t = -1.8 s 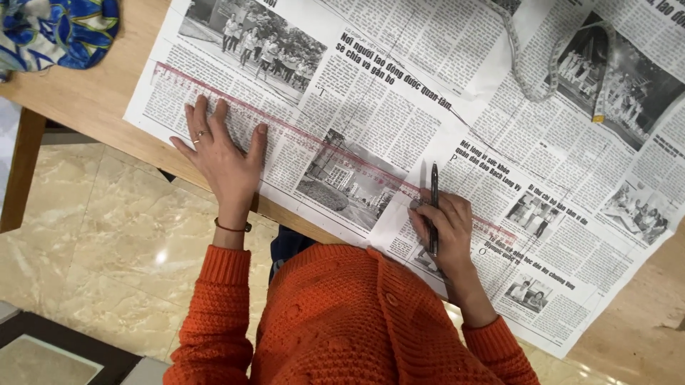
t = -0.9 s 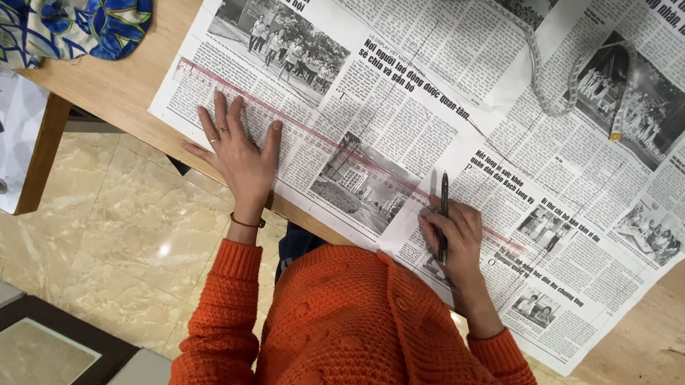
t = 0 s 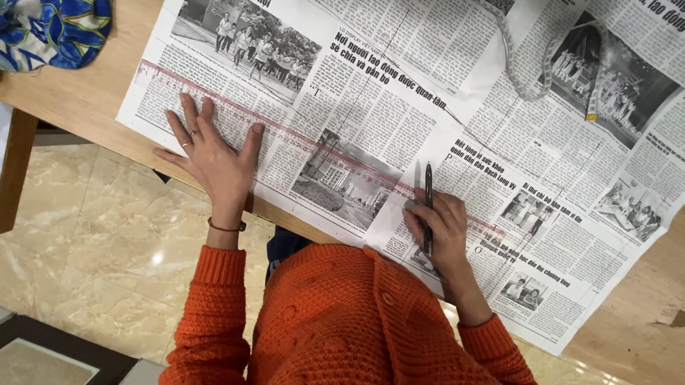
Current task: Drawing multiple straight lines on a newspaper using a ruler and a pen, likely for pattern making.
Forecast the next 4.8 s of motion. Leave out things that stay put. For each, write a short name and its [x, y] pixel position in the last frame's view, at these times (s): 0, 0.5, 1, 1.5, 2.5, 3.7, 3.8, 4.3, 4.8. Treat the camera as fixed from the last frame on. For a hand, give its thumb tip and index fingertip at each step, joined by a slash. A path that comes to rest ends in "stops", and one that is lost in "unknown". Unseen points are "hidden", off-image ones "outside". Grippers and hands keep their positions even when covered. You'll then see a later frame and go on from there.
clear ruler with red markings: [321, 153] [320, 153] [323, 154] [319, 153] [314, 151] [311, 155] [310, 157] [303, 162] [300, 149]
black pen: [428, 209] [429, 208] [428, 209] [427, 209] [435, 192] [358, 152] [308, 123] [178, 48] [396, 172]
left hand: [261, 121]/[210, 99] [262, 122]/[210, 98] [259, 120]/[209, 100] [261, 123]/[210, 99] [287, 142]/[193, 94] [291, 137]/[197, 95] [287, 137]/[192, 93] [292, 140]/[202, 96] [288, 140]/[194, 93]
right hand: [407, 208]/[410, 209] [407, 209]/[412, 209] [405, 209]/[411, 208] [405, 210]/[409, 209] [426, 186]/[420, 184] [340, 150]/[336, 150] [286, 119]/[292, 125] [157, 58]/[177, 71] [379, 176]/[378, 172]

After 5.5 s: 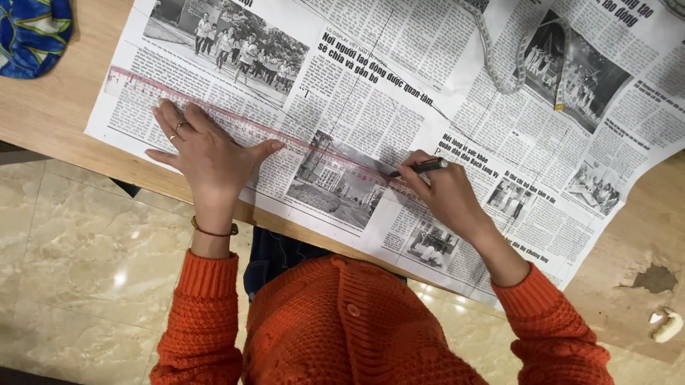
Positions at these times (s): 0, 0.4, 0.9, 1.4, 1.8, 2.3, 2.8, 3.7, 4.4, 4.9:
clear ruler with red markings: [295, 149] [304, 151] [306, 154] [303, 152] [301, 149] [323, 161] [326, 162] [353, 171] [332, 160] [331, 164]
black pen: [418, 168] [435, 188] [449, 204] [439, 183] [418, 180] [425, 202] [428, 206] [422, 205] [425, 205] [431, 205]
white measuring tape: [490, 66] [490, 66] [490, 66] [490, 66] [490, 66] [490, 66] [490, 66] outside outside outside
left hand: [284, 141]/[183, 100] [284, 144]/[185, 101] [282, 144]/[186, 99] [282, 143]/[183, 99] [282, 140]/[179, 97] [278, 155]/[199, 110] [256, 133]/[194, 81] outside [429, 102]/[449, 55] [359, 195]/[364, 164]
right hand: [403, 171]/[397, 173] [430, 190]/[422, 174] [452, 210]/[437, 186] [416, 173]/[420, 180] [398, 175]/[401, 178] [391, 203]/[413, 185] [387, 200]/[415, 190] [390, 205]/[412, 189] [391, 202]/[415, 187] [395, 202]/[420, 186]

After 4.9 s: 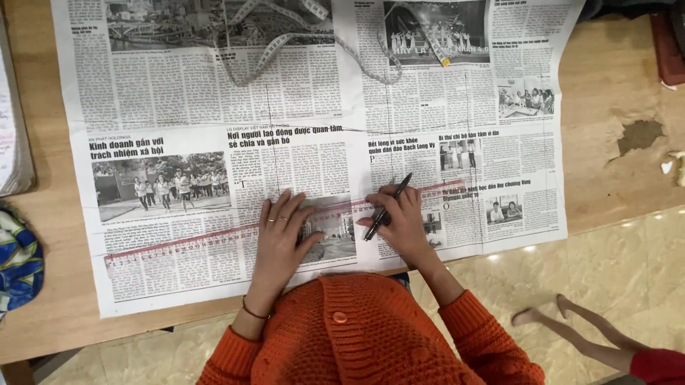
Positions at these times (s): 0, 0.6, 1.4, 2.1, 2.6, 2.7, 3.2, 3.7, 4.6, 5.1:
clear ruler with red markings: [289, 226] [289, 228] [316, 242] [354, 172] [315, 169] [314, 169] [311, 168] [318, 155] [370, 215] [372, 234]
black pen: [387, 206] [382, 212] [407, 244] [551, 149] [515, 99] [511, 103] [509, 103] [467, 115] [460, 228] [460, 291]
left hand: [327, 234]/[315, 208] [325, 236]/[301, 217] [325, 295]/[329, 282] [325, 172]/[330, 165] [330, 165]/[326, 155] [331, 164]/[326, 154] [331, 160]/[328, 153] [330, 153]/[328, 144] [340, 220]/[341, 209] [376, 233]/[381, 229]
right hand: [358, 221]/[369, 198] [356, 224]/[367, 201] [381, 243]/[392, 235] [543, 133]/[525, 129] [486, 105]/[491, 108] [484, 106]/[489, 108] [487, 107]/[491, 111] [435, 125]/[441, 123] [432, 228]/[440, 211] [437, 280]/[445, 276]

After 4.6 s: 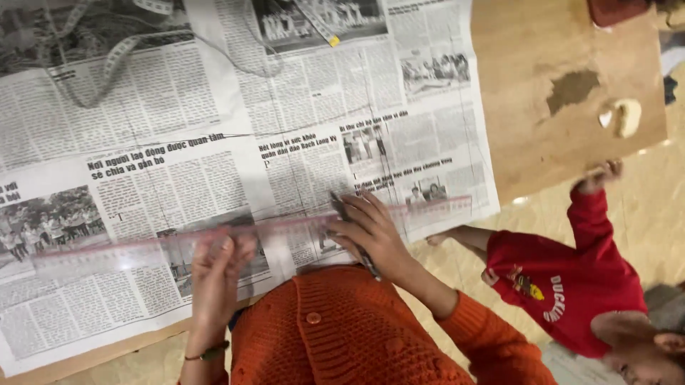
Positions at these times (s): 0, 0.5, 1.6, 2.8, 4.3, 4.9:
clear ruler with red markings: [257, 236] [264, 256] [297, 231] [358, 198] [371, 202] [372, 203]
black pen: [355, 236] [369, 299] [458, 186] [417, 252] [411, 245] [399, 260]
left hand: [231, 245]/[230, 233] [264, 256]/[276, 247] [288, 234]/[281, 236] [368, 213]/[365, 212] [381, 211]/[373, 219] [373, 211]/[368, 215]
right hand: [329, 240]/[328, 223] [346, 290]/[352, 286] [445, 173]/[422, 175] [409, 250]/[404, 238] [400, 237]/[390, 225] [386, 255]/[379, 242]

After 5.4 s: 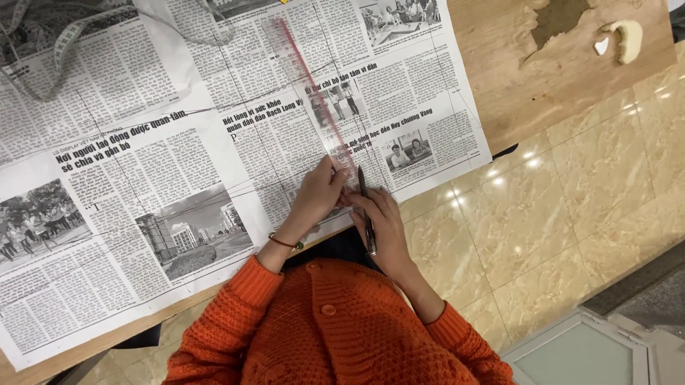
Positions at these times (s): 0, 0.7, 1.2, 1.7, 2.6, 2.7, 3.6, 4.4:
clear ruler with red markings: [342, 163] [326, 179] [225, 125] [99, 279] [276, 165] [275, 167] [275, 160] [269, 153]
black pen: [366, 211] [380, 225] [362, 234] [382, 219] [423, 153] [422, 150] stops
left hand: [349, 171]/[344, 177] [317, 174]/[323, 176] [283, 190]/[317, 185] [60, 236]/[87, 242] [303, 149]/[275, 163] [304, 151]/[277, 165] [301, 141]/[275, 151] [298, 132]/[269, 141]
right hand: [350, 210]/[348, 195] [359, 226]/[366, 221] [335, 232]/[345, 230] [360, 221]/[365, 214] [406, 151]/[402, 145] stops

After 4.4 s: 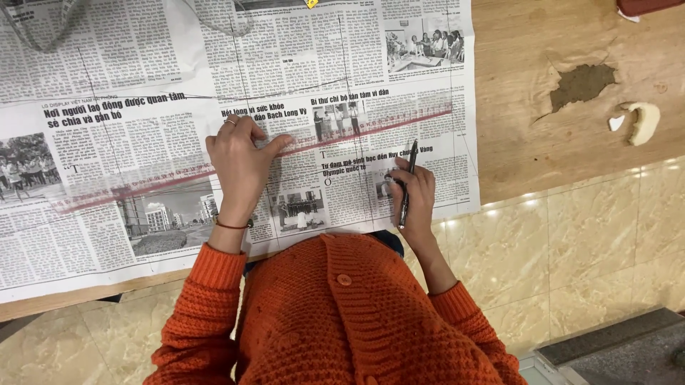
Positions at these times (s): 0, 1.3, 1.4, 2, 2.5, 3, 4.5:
black pen: [408, 184] [412, 179] [413, 178] [414, 178] [413, 177] [412, 176] [322, 114]
right hand: [392, 182]/[391, 176] [403, 173]/[408, 157] [403, 172]/[407, 157] [404, 171]/[406, 156] [403, 171]/[407, 156] [403, 171]/[407, 155] [293, 112]/[296, 115]

